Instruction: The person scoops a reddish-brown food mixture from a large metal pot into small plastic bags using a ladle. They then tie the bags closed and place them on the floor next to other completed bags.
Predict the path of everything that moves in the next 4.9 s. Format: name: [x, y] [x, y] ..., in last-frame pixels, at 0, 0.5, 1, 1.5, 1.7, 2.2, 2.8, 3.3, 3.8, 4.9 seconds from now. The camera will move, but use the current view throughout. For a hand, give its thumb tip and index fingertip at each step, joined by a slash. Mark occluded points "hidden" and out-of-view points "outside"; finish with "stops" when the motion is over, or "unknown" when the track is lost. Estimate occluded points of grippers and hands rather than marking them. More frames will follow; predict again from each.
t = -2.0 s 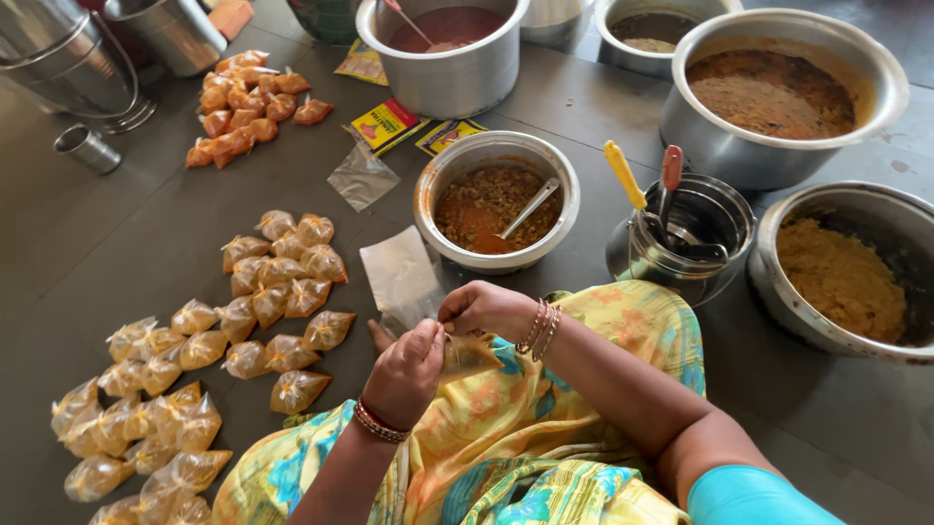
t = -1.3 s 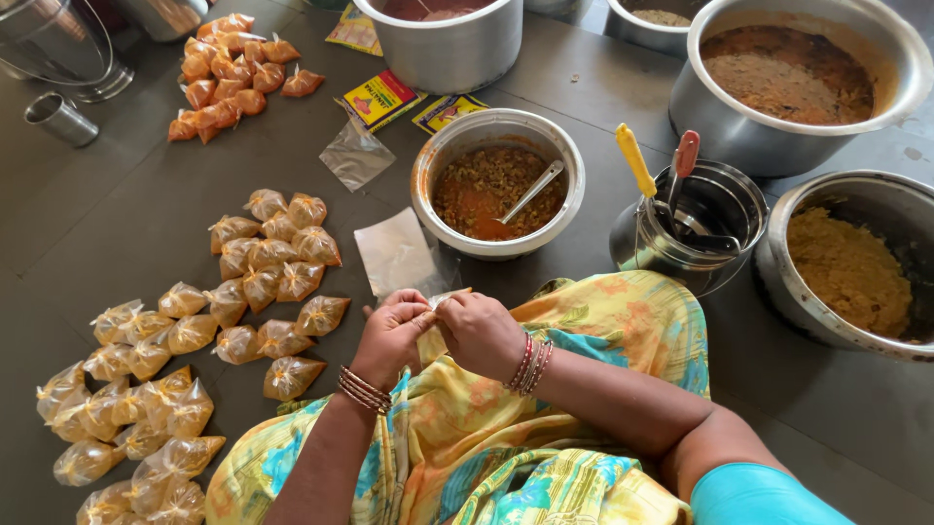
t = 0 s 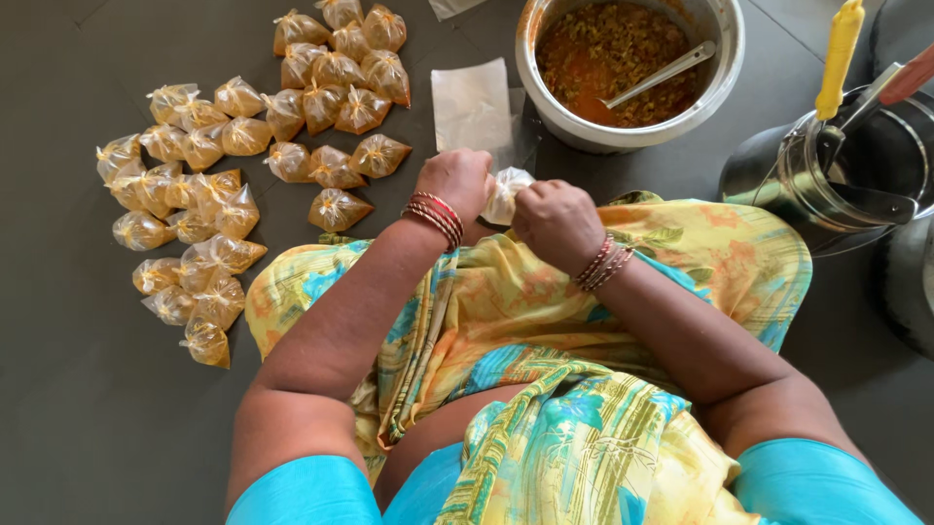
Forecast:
small plastic bag of curry: [505, 195] [522, 229] [522, 226] [536, 217] [531, 231] [526, 259] [513, 175] [511, 186] [522, 183] [511, 224]
left hand: [489, 177]/[480, 176] [503, 190]/[509, 194] [518, 200]/[521, 191] [528, 210]/[532, 185] [527, 220]/[529, 199] [528, 226]/[520, 224] [513, 181]/[517, 185] [513, 187]/[517, 191] [524, 194]/[531, 193] [503, 203]/[495, 209]
right hand: [516, 211]/[527, 209] [521, 200]/[516, 187] [529, 194]/[533, 188] [537, 195]/[533, 187] [532, 201]/[525, 197] [517, 218]/[505, 214] [528, 197]/[529, 184] [532, 199]/[530, 190] [535, 201]/[544, 199] [536, 224]/[538, 223]

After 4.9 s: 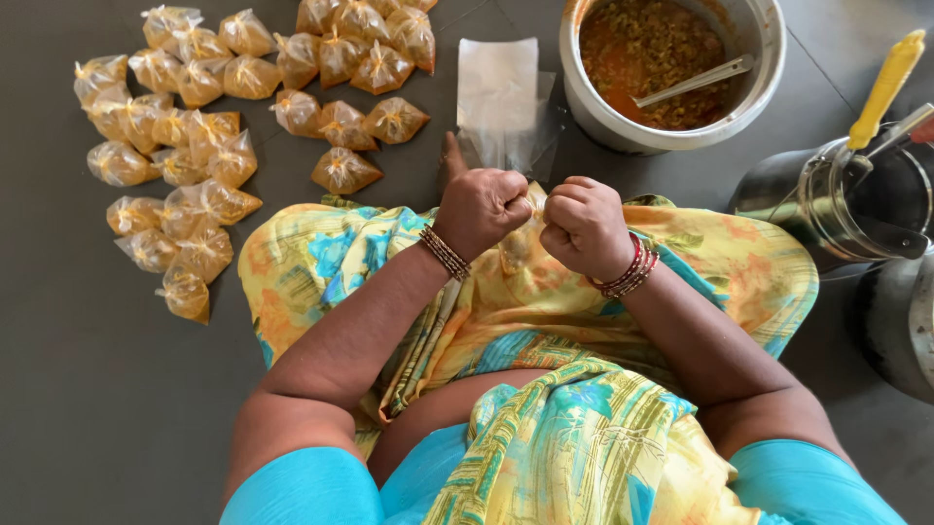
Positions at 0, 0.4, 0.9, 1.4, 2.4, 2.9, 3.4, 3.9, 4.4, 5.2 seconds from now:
small plastic bag of curry: [528, 219] [534, 214] [540, 204] [527, 211] [402, 123] [369, 108] stops
small clear plastic bag: [498, 95] [498, 95] [498, 95] [498, 95] [498, 95] [498, 95] [515, 123] [554, 133] [545, 155] [525, 154]
left hand: [523, 197]/[514, 201] [527, 198]/[533, 171] [531, 194]/[522, 197] [523, 204]/[514, 205] [383, 105]/[379, 110] [355, 113]/[356, 115] [407, 127]/[407, 132] [488, 147]/[473, 132] [527, 164]/[525, 163] [521, 160]/[494, 138]
right hand: [555, 222]/[559, 222] [561, 192]/[553, 191] [558, 194]/[555, 195] [540, 226]/[550, 224] [572, 191]/[574, 177] [567, 213]/[567, 204] [530, 205]/[536, 202] [583, 185]/[575, 166] [599, 140]/[560, 151] [557, 183]/[564, 160]

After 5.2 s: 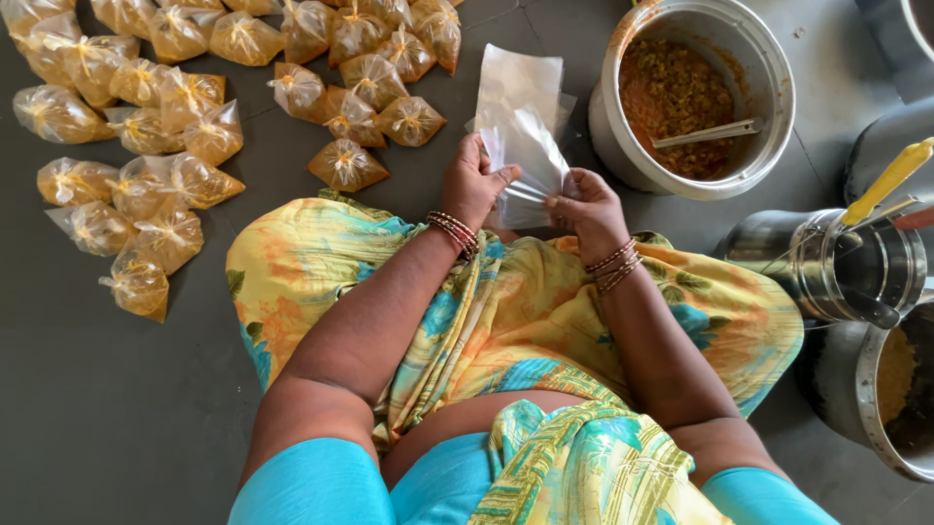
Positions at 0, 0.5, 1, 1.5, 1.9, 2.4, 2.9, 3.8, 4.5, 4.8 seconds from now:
small clear plastic bag: [525, 163] [541, 173] [530, 194] [542, 187] [526, 172] [529, 170] [535, 181] [539, 179] [627, 159] [599, 184]
left hand: [519, 168]/[495, 141] [498, 146]/[485, 122] [505, 162]/[507, 148] [499, 167]/[503, 160] [502, 158]/[492, 152] [529, 203]/[525, 188] [509, 185]/[517, 172] [507, 157]/[508, 146] [557, 199]/[574, 180] [531, 197]/[550, 153]
right hand: [552, 198]/[560, 177] [563, 198]/[559, 167] [570, 206]/[561, 163] [586, 185]/[601, 146] [586, 183]/[617, 143] [559, 195]/[564, 185] [550, 214]/[539, 192] [551, 207]/[558, 166] [624, 221]/[617, 206] [599, 212]/[593, 180]

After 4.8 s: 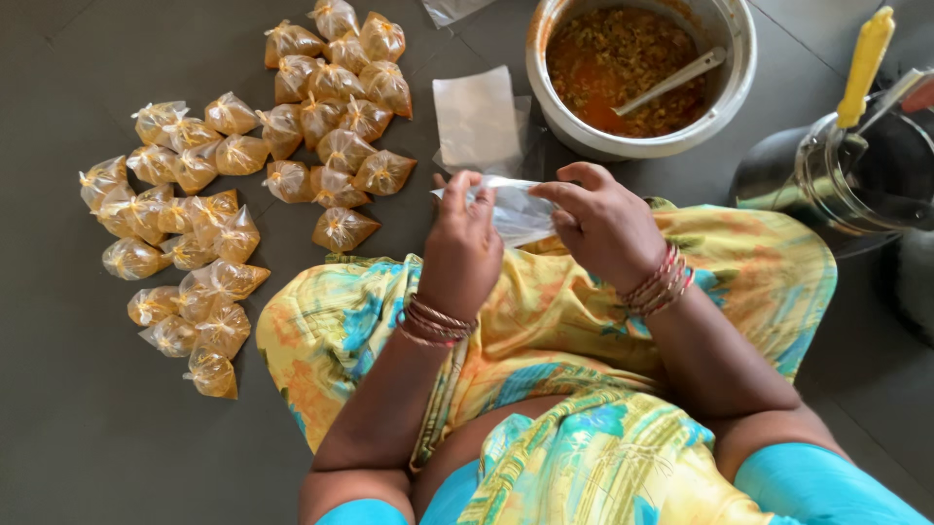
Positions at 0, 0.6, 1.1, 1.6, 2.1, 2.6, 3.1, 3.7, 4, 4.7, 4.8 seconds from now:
small clear plastic bag: [515, 210] [542, 217] [545, 207] [540, 205] [528, 189] [522, 105] [590, 66] [604, 60] [580, 61] [572, 71] [572, 66]
small steel ladle: [670, 83] [644, 115] [623, 119] [619, 84] [566, 141] [604, 102] [705, 48] [687, 80] [689, 84] [589, 147] [594, 139]
left hand: [490, 227]/[491, 182] [516, 216]/[528, 181] [519, 206]/[528, 170] [512, 203]/[520, 169] [497, 184]/[505, 150] [499, 80]/[502, 65] [577, 50]/[579, 18] [589, 56]/[598, 22] [565, 58]/[573, 38] [553, 65]/[564, 34] [552, 63]/[562, 30]
right hand: [560, 218]/[539, 192] [675, 105]/[683, 85] [651, 114]/[653, 91] [643, 104]/[637, 100] [590, 155]/[589, 157] [619, 118]/[614, 112] [725, 89]/[717, 78] [709, 106]/[706, 97] [724, 105]/[717, 102] [615, 156]/[620, 153] [619, 144]/[622, 148]

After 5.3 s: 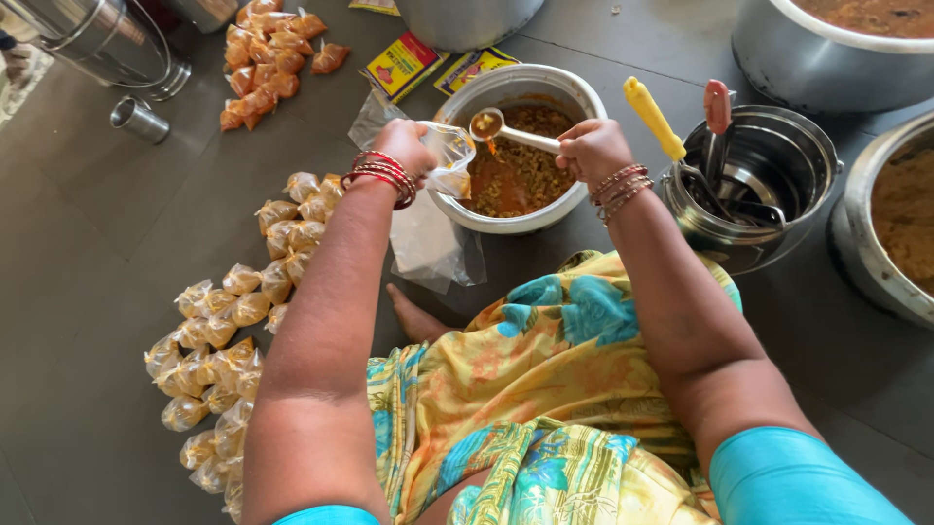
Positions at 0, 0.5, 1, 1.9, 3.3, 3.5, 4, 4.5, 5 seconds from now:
small clear plastic bag: [450, 157] [456, 146] [436, 156] [444, 161] [445, 269] [443, 273] [433, 269] [431, 255] [440, 274]
small steel ladle: [527, 139] [495, 152] [520, 133] [536, 131] [551, 169] stops
left hand: [430, 160]/[430, 128] [440, 153]/[438, 117] [422, 161]/[414, 126] [431, 166]/[425, 129] [436, 283]/[424, 251] [420, 269]/[423, 257] [400, 258]/[401, 253] [403, 256]/[404, 247] [412, 273]/[419, 267]
right hand: [561, 142]/[557, 140] [535, 162]/[525, 155] [561, 138]/[552, 136] [581, 133]/[569, 128] [468, 243]/[470, 241] [459, 251]/[463, 243] [446, 264]/[448, 251] [459, 242]/[450, 235] [459, 255]/[450, 246]

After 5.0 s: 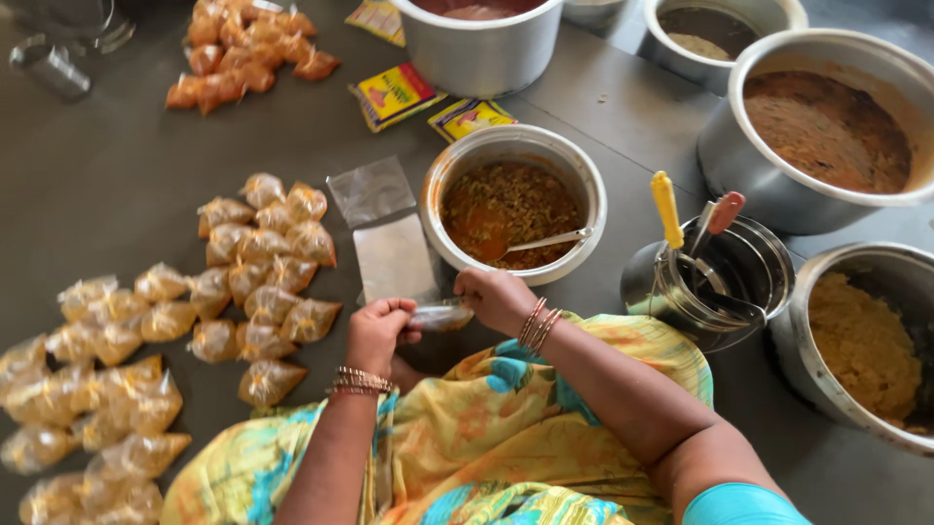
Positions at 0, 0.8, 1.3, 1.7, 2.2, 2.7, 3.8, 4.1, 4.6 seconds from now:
small clear plastic bag: [441, 315] [438, 312] [435, 313] [432, 321] [428, 330] [449, 343] [375, 273] [382, 278] [445, 302]
left hand: [407, 310]/[415, 305] [400, 314]/[411, 298] [420, 322]/[411, 285] [407, 314]/[398, 315] [405, 324]/[402, 324] [424, 331]/[415, 342] [374, 285]/[373, 288] [386, 283]/[382, 292] [412, 296]/[411, 307]
right hand: [469, 299]/[461, 289] [465, 281]/[453, 276] [459, 305]/[443, 290] [470, 300]/[456, 296] [447, 314]/[448, 312] [459, 336]/[489, 340] [436, 296]/[441, 295] [452, 298]/[452, 296] [484, 284]/[484, 285]

